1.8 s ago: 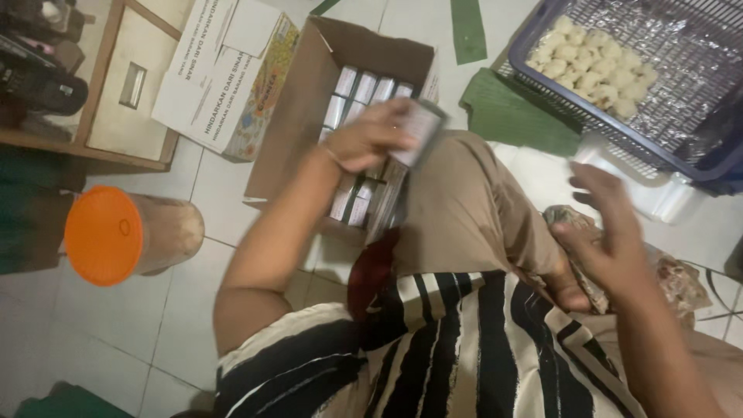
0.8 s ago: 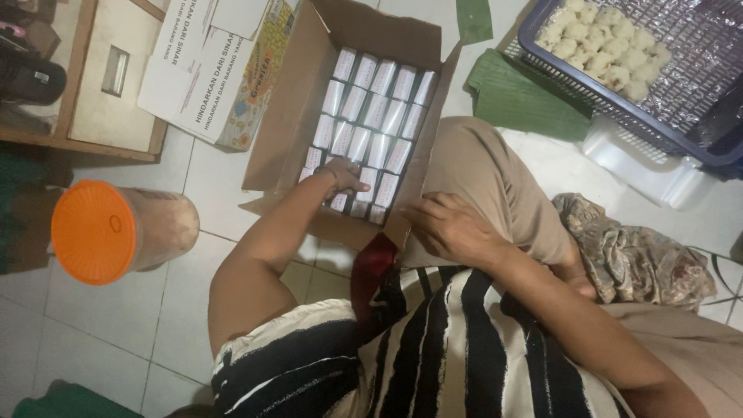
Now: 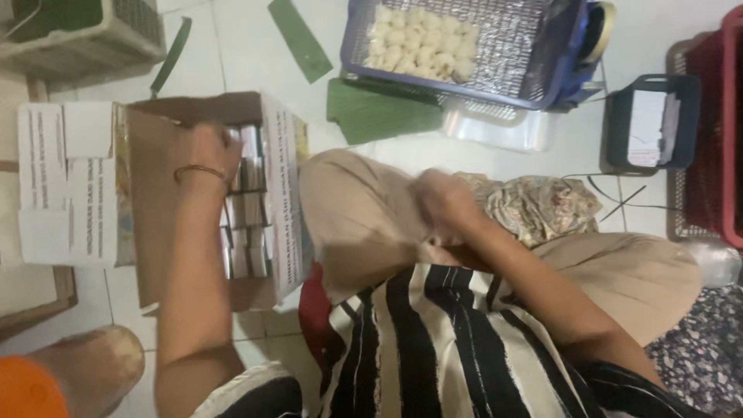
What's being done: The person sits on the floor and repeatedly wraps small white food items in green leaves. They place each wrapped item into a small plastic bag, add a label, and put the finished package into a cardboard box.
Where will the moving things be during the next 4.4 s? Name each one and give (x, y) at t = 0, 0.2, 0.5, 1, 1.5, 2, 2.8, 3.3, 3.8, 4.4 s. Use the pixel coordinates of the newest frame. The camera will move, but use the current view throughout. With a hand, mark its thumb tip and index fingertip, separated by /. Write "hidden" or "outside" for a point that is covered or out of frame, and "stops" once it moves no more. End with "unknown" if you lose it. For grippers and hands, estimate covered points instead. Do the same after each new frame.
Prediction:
white rice ball: (462, 71) (462, 71) (462, 71) (462, 71) (462, 71) (462, 71) (468, 65) (531, 92) (478, 120) (473, 131)
small clear plastic sheet: hidden hidden hidden (478, 160) (457, 153) outside (469, 24) (545, 81) (520, 93) (498, 113)
left hand: (241, 144)/(229, 146) (391, 104)/(397, 101) (503, 169)/(487, 155) (490, 170)/(476, 172) (467, 146)/(461, 151) (458, 2)/(455, 3) (487, 72)/(489, 57) (541, 73)/(545, 72) (469, 90)/(498, 67) (492, 142)/(489, 95)
right hand: (425, 194)/(427, 195) (499, 166)/(507, 173) (495, 195)/(491, 191) (506, 173)/(508, 175) (486, 177)/(482, 151) (489, 176)/(487, 156) (497, 158)/(494, 135) (539, 100)/(559, 69) (499, 143)/(502, 114) (480, 161)/(509, 118)

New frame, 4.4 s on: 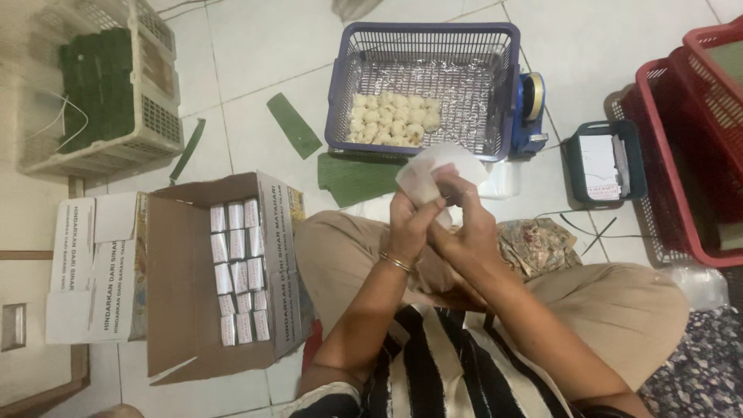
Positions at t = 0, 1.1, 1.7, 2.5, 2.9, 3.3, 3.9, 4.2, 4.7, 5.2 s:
white rice ball: (427, 192) (452, 204) (460, 224) hidden hidden hidden (443, 231) (426, 233) hidden hidden
small clear plastic sheet: (439, 176) (441, 204) (454, 221) hidden hidden hidden (440, 231) (425, 235) hidden hidden
green banana leaf wrapper: (360, 178) (374, 176) (380, 185) (509, 218) outside (538, 203) (413, 242) (404, 246) (446, 220) (453, 202)
left hand: (439, 199)/(432, 162) (351, 188)/(341, 159) (378, 182)/(378, 168) (469, 241)/(463, 238) (511, 227)/(505, 227) (494, 229)/(493, 221) (381, 218)/(416, 232) (385, 209)/(437, 200) (447, 215)/(436, 190) (438, 222)/(433, 180)
right hand: (430, 216)/(447, 180) (458, 208)/(457, 196) (461, 223)/(456, 211) (502, 253)/(501, 250) (717, 264)/(706, 243) (535, 228)/(526, 220) (452, 236)/(447, 221) (432, 237)/(436, 219) (444, 237)/(439, 220) (445, 230)/(453, 198)

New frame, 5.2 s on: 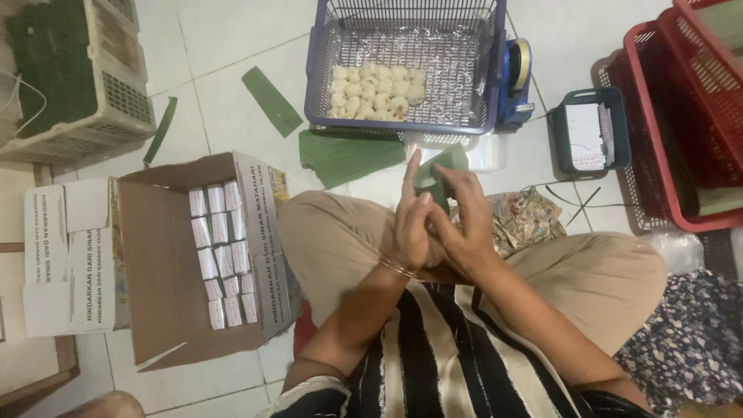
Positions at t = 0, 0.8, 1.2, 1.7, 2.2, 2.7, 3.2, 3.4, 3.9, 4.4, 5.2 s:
green banana leaf wrapper: (439, 176) (447, 186) (469, 148) (470, 150) (493, 145) (494, 169) (445, 188) (446, 187) (427, 187) (435, 194) (452, 188)
clear plastic bag: hidden (452, 144) (442, 149) (439, 146) (407, 172) (411, 183) (441, 194) (444, 194) (437, 197) (446, 201) (463, 192)
left hand: (424, 197)/(418, 154) (429, 165)/(414, 156) (426, 142)/(411, 146) (415, 144)/(416, 137) (385, 157)/(378, 155) (391, 167)/(398, 169) (438, 187)/(441, 160) (448, 186)/(444, 160) (439, 184)/(430, 168) (443, 189)/(435, 169) (461, 181)/(454, 164)
right hand: (431, 205)/(438, 172) (455, 184)/(462, 169) (464, 139)/(475, 125) (465, 139)/(474, 122) (495, 139)/(502, 127) (501, 172)/(511, 160) (459, 193)/(466, 183) (469, 182)/(465, 180) (467, 206)/(462, 203) (607, 138)/(606, 132) (584, 132)/(589, 127)

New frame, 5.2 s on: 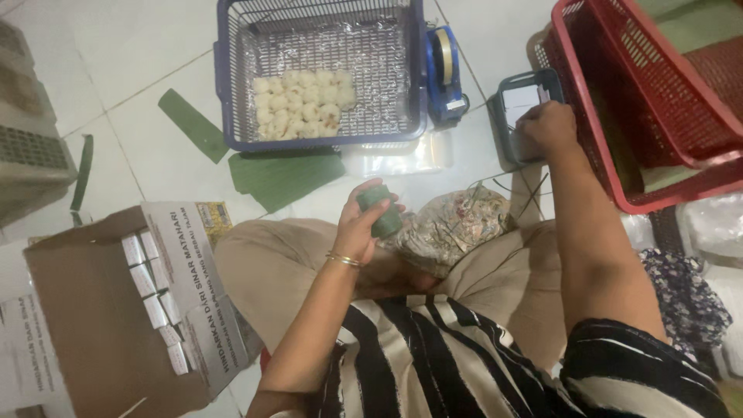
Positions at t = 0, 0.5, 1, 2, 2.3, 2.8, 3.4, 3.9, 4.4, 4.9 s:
green banana leaf wrapper: (380, 210) (369, 217) (378, 216) (353, 221) (342, 237) (327, 238) (377, 220) (388, 199) (384, 190) (368, 198)
clear plastic bag: (388, 217) (377, 222) (385, 220) (356, 225) (346, 241) (334, 241) (377, 220) (388, 199) (384, 190) (368, 198)
white paper label with red print: hidden hidden (524, 119) (377, 271) (360, 239) (323, 254) hidden hidden hidden hidden
left hand: (387, 204)/(380, 183) (376, 210)/(369, 187) (383, 209)/(376, 188) (361, 219)/(347, 185) (353, 238)/(338, 195) (344, 225)/(330, 201) (366, 208)/(369, 200) (374, 189)/(374, 186) (381, 203)/(375, 190) (371, 221)/(369, 212)
right hand: (516, 123)/(522, 116) (509, 121)/(519, 107) (508, 118)/(516, 110) (394, 247)/(386, 243) (378, 218)/(379, 207) (353, 246)/(344, 222) (381, 221)/(383, 189) (446, 93)/(445, 92) (459, 111)/(461, 109) (387, 200)/(392, 199)

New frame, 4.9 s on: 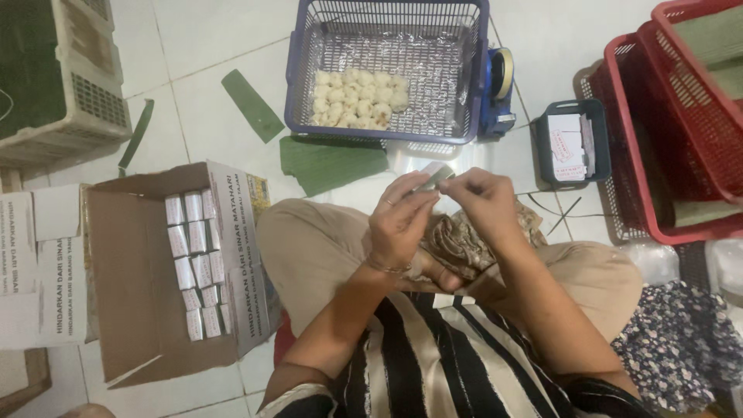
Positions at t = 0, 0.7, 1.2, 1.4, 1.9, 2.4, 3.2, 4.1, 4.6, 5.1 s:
green banana leaf wrapper: (430, 181) (389, 228) (183, 254) (183, 309) (186, 326) hidden hidden hidden hidden hidden
clear plastic bag: (430, 181) (389, 228) (183, 254) (183, 309) (186, 326) hidden hidden hidden hidden hidden
white paper label with red print: hidden (388, 223) (174, 251) (178, 273) (186, 326) hidden hidden hidden hidden hidden
small clear plastic sheet: hidden hidden hidden hidden hidden hidden (416, 194) (399, 195) (358, 183) (370, 75)
left hand: (431, 202)/(434, 192) (385, 238)/(383, 212) (186, 248)/(168, 257) (213, 284)/(192, 290) (244, 292)/(221, 299) (182, 228)/(166, 217) (424, 199)/(415, 194) (416, 199)/(411, 197) (368, 179)/(361, 175) (395, 84)/(399, 65)
right hand: (446, 187)/(448, 189) (392, 249)/(397, 187) (259, 323)/(227, 307) (267, 329)/(237, 310) (287, 318)/(245, 303) (312, 283)/(287, 271) (465, 188)/(465, 181) (416, 216)/(412, 189) stops

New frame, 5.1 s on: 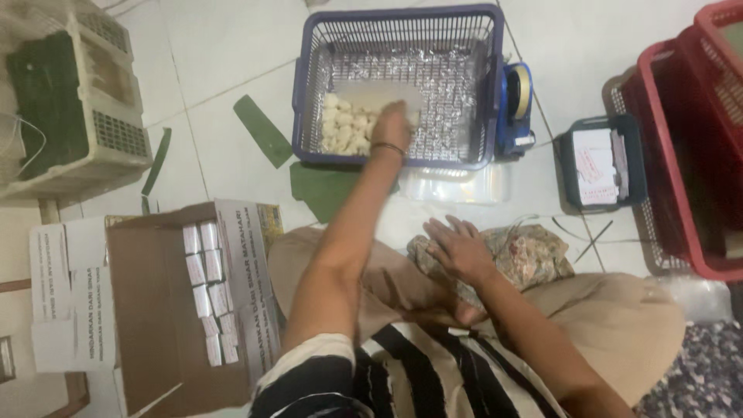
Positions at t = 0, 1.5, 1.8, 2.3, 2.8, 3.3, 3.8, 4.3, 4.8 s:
small clear plastic sheet: (377, 102) (427, 99) (440, 111) (424, 205) (415, 213) (408, 219) (409, 237) (420, 226) (439, 222)
white rice ball: hidden (459, 106) (446, 107) (432, 198) (390, 268) (384, 258) (397, 264) (412, 237) (435, 231)
left hand: (405, 110)/(408, 90) (472, 119)/(477, 99) (443, 99)/(443, 93) (396, 197)/(401, 192) (376, 217)/(399, 183) (408, 240)/(403, 209) (419, 251)/(416, 209) (409, 218)/(425, 205) (325, 187)/(322, 176)
right hand: (429, 249)/(426, 222) (433, 241)/(431, 217) (451, 216)/(449, 201) (448, 195)/(447, 176) (396, 260)/(401, 256) (421, 245)/(425, 227) (414, 268)/(424, 239) (430, 245)/(434, 221) (446, 235)/(446, 215)

